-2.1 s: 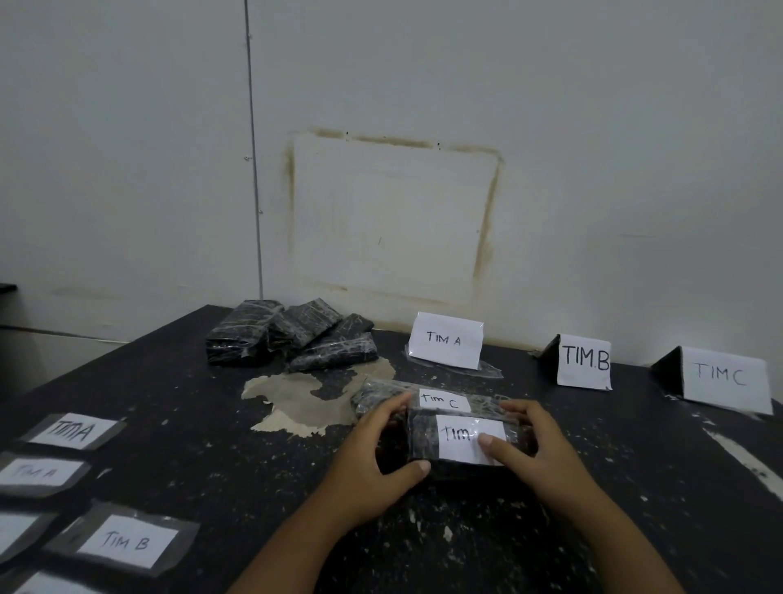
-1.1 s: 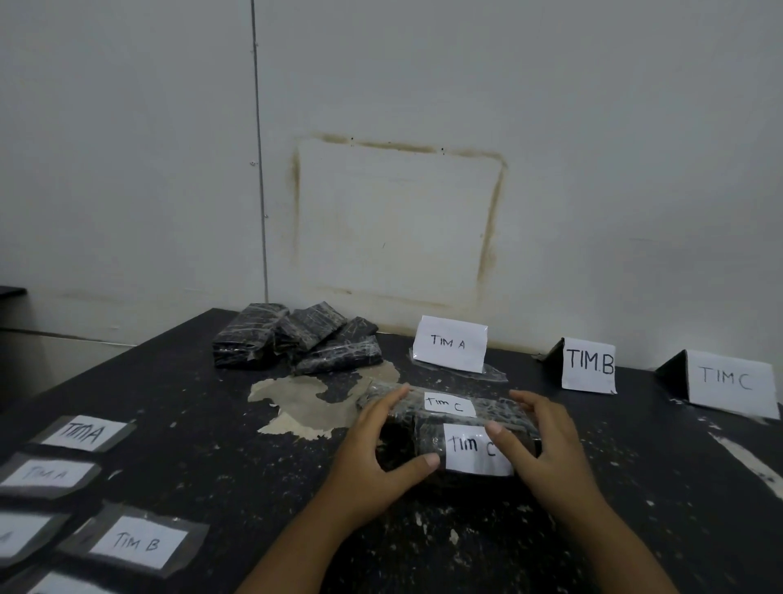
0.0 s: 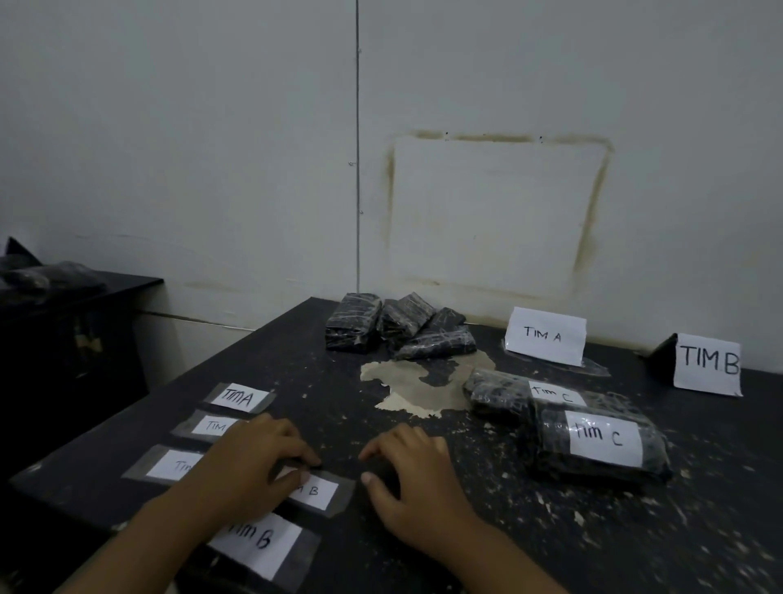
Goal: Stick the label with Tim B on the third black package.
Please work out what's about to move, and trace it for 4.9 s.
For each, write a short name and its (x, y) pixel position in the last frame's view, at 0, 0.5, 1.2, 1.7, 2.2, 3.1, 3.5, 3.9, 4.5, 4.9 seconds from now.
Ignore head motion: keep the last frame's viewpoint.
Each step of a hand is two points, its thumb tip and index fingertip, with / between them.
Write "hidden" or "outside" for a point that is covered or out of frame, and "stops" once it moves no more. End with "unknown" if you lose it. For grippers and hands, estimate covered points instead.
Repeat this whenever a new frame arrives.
small taped Tim B label: (313, 491) (313, 491) (313, 491) (320, 492) (313, 491) (314, 491) (304, 489) (294, 473) (396, 412) (461, 362)
left hand: (318, 466)/(336, 453) (314, 462)/(325, 455) (317, 489)/(329, 461) (322, 485)/(326, 462) (321, 473)/(325, 463) (320, 469)/(325, 463) (313, 466)/(317, 466) (298, 450)/(298, 451) (405, 390)/(401, 393) (425, 325)/(406, 297)
right hand: (361, 472)/(357, 455) (366, 470)/(364, 461) (366, 470)/(364, 464) (364, 476)/(364, 468) (363, 477)/(364, 466) (361, 479)/(365, 469) (363, 478)/(366, 471) (334, 488)/(354, 441) (409, 408)/(421, 417) (467, 378)/(474, 389)

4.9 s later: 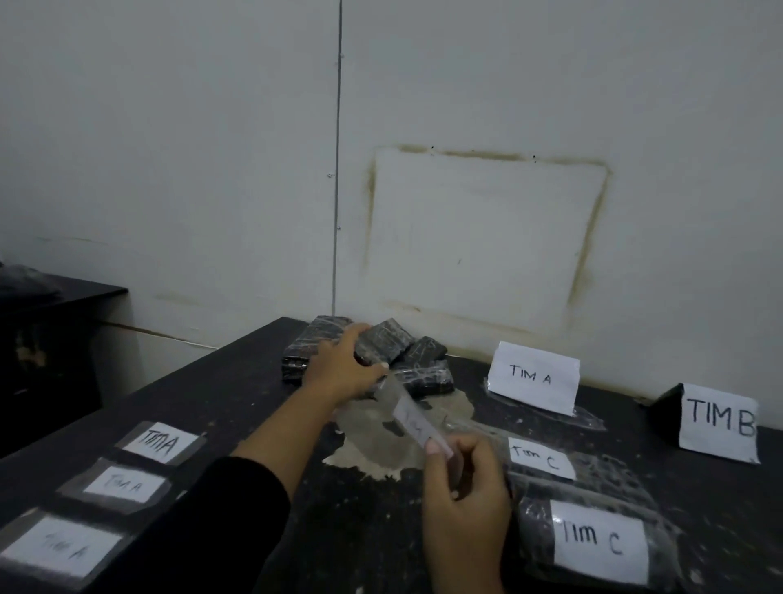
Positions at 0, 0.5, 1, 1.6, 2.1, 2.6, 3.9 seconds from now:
small taped Tim B label: (417, 424) (402, 430) (412, 409) (476, 449) (471, 451) (461, 442) (480, 456)
long black wrapped package: (384, 342) (386, 344) (410, 377) (463, 439) (465, 441) (455, 437) (471, 449)
left hand: (391, 363)/(373, 328) (349, 359)/(339, 354) (319, 384)/(323, 373) (412, 401)/(376, 402) (432, 437)/(382, 400) (408, 435)/(370, 405) (437, 430)/(378, 419)
right hand: (427, 440)/(433, 457) (415, 449)/(423, 451) (439, 411)/(444, 418) (497, 448)/(503, 460) (499, 447)/(501, 459) (493, 435)/(554, 402) (465, 433)/(555, 406)

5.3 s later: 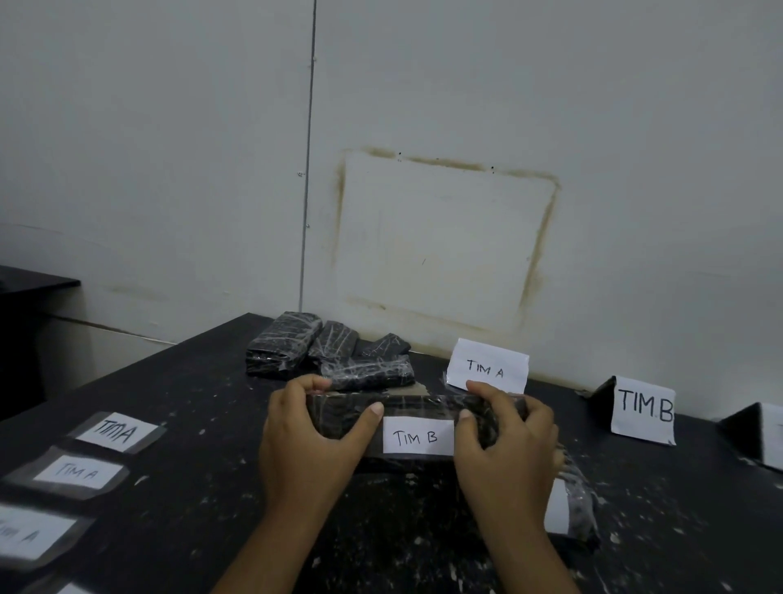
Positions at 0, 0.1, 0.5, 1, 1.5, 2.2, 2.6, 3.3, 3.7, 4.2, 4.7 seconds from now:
small taped Tim B label: (418, 436) (419, 437) (415, 439) (417, 436) (412, 427) (414, 426) (424, 427) (429, 435) (430, 431) (429, 436) (393, 432)
long black wrapped package: (416, 427) (419, 427) (415, 430) (415, 430) (411, 422) (411, 422) (420, 423) (424, 427) (427, 425) (426, 434) (392, 427)
left hand: (380, 404)/(333, 386) (396, 411)/(340, 383) (395, 412)/(337, 399) (365, 403)/(343, 396) (377, 434)/(341, 389) (385, 432)/(344, 385) (376, 415)/(353, 393) (407, 448)/(358, 395) (403, 422)/(357, 399) (388, 409)/(348, 410) (374, 414)/(322, 401)
right hand: (454, 410)/(469, 383) (418, 416)/(470, 391) (428, 418)/(461, 395) (480, 412)/(464, 382) (439, 432)/(462, 365) (450, 413)/(475, 368) (427, 419)/(486, 371) (411, 429)/(495, 379) (428, 411)/(495, 383) (462, 401)/(483, 388) (388, 439)/(461, 375)

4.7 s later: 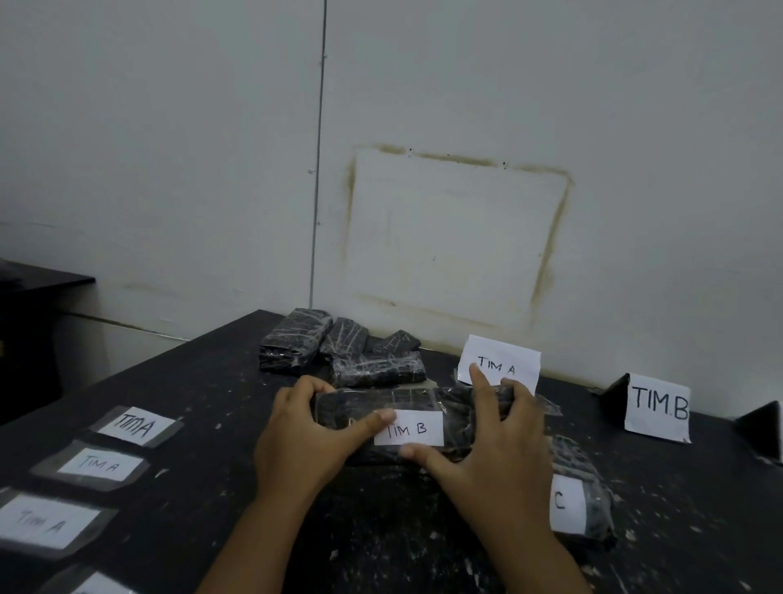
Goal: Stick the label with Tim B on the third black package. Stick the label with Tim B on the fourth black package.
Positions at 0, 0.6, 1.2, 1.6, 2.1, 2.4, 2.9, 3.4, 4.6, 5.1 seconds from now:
small taped Tim B label: (410, 427) (420, 426) (426, 434) (387, 419) (353, 434) (355, 450) (358, 459) stops
large taped Tim B label: (100, 585) (100, 585) (100, 585) (100, 585) (100, 585) (100, 585) (100, 585) (100, 585) (172, 519) (366, 385)
long black wrapped package: (409, 423) (419, 422) (423, 428) (384, 414) (353, 432) (355, 446) (362, 461) stops
left hand: (390, 410)/(337, 397) (385, 395)/(345, 401) (372, 393)/(350, 398) (365, 409)/(292, 366) (338, 422)/(288, 387) (343, 436)/(299, 391) (308, 377)/(282, 349) (195, 527)/(221, 519) (196, 475)/(181, 495) (346, 350)/(363, 352)
right hand: (405, 435)/(476, 371) (461, 401)/(480, 370) (469, 402)/(481, 392) (402, 434)/(451, 360) (391, 475)/(422, 417) (400, 476)/(426, 436) (394, 442)/(394, 430) (250, 571)/(253, 555) (268, 516)/(271, 505) (387, 379)/(398, 391)

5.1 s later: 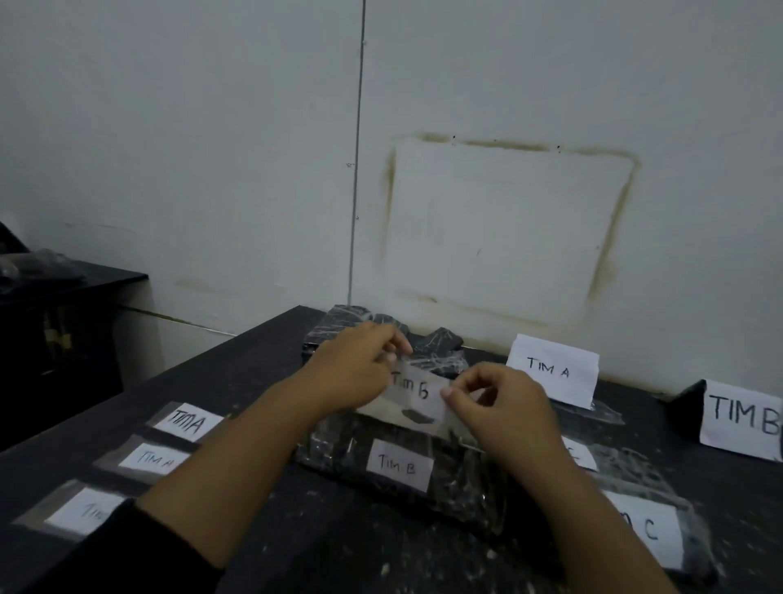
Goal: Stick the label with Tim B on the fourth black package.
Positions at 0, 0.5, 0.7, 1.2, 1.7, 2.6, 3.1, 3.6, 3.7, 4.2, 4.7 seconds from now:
large taped Tim B label: (416, 389) (486, 353) (492, 352) (504, 343) (519, 343) (491, 395) (495, 389) (490, 382) (494, 385) (491, 380) (481, 381)
slim black wrapped package: (438, 364) (419, 370) (422, 372) (427, 368) (464, 373) (487, 389) (486, 387) (486, 381) (490, 384) (486, 376) (476, 378)
left hand: (393, 352)/(411, 355) (416, 366)/(385, 339) (419, 382)/(381, 355) (412, 353)/(403, 336) (439, 358)/(431, 351) (425, 355)/(439, 352) (464, 387)/(439, 354) (458, 385)/(436, 356) (458, 383)/(439, 355) (452, 378)/(435, 349) (445, 378)/(427, 350)
right hand: (439, 384)/(451, 398) (515, 348)/(519, 361) (521, 348)/(524, 360) (544, 341)/(547, 349) (553, 349)/(578, 364) (529, 379)/(537, 392) (530, 374)/(536, 386) (530, 364)/(559, 332) (536, 368)/(548, 329) (530, 346)/(544, 342) (537, 355)/(533, 331)

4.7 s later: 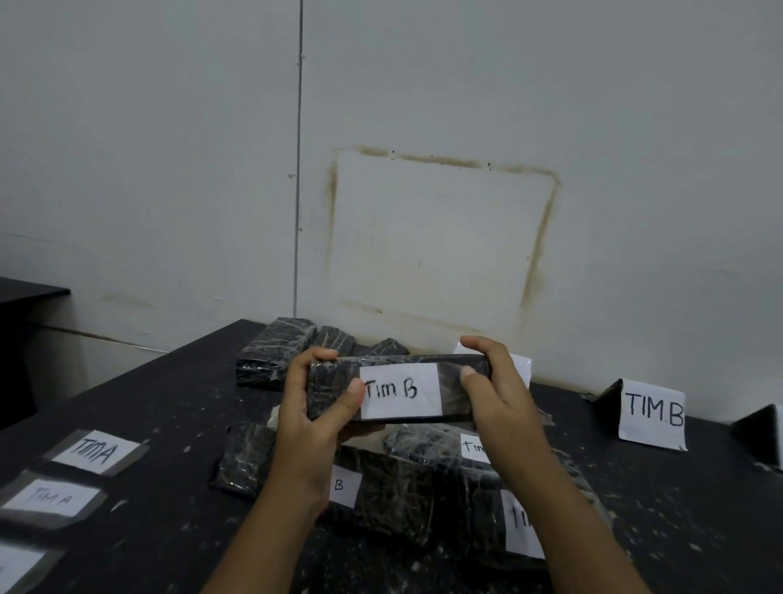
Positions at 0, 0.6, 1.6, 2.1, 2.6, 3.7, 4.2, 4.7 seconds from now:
large taped Tim B label: (400, 391) (390, 389) (398, 388) (422, 394) (404, 402) (398, 398) (407, 391) (388, 387)
slim black wrapped package: (399, 388) (390, 388) (396, 386) (420, 392) (404, 398) (403, 398) (406, 393) (389, 387)
left hand: (364, 390)/(346, 362) (353, 388)/(337, 359) (361, 387)/(341, 360) (384, 396)/(361, 370) (366, 377)/(345, 359) (328, 372)/(342, 353) (342, 376)/(339, 338) (364, 379)/(335, 334)
right hand: (455, 363)/(452, 339) (453, 375)/(445, 333) (426, 377)/(452, 330) (481, 349)/(475, 352) (452, 360)/(461, 367) (451, 358)/(459, 370) (459, 357)/(460, 373) (407, 392)/(444, 357)

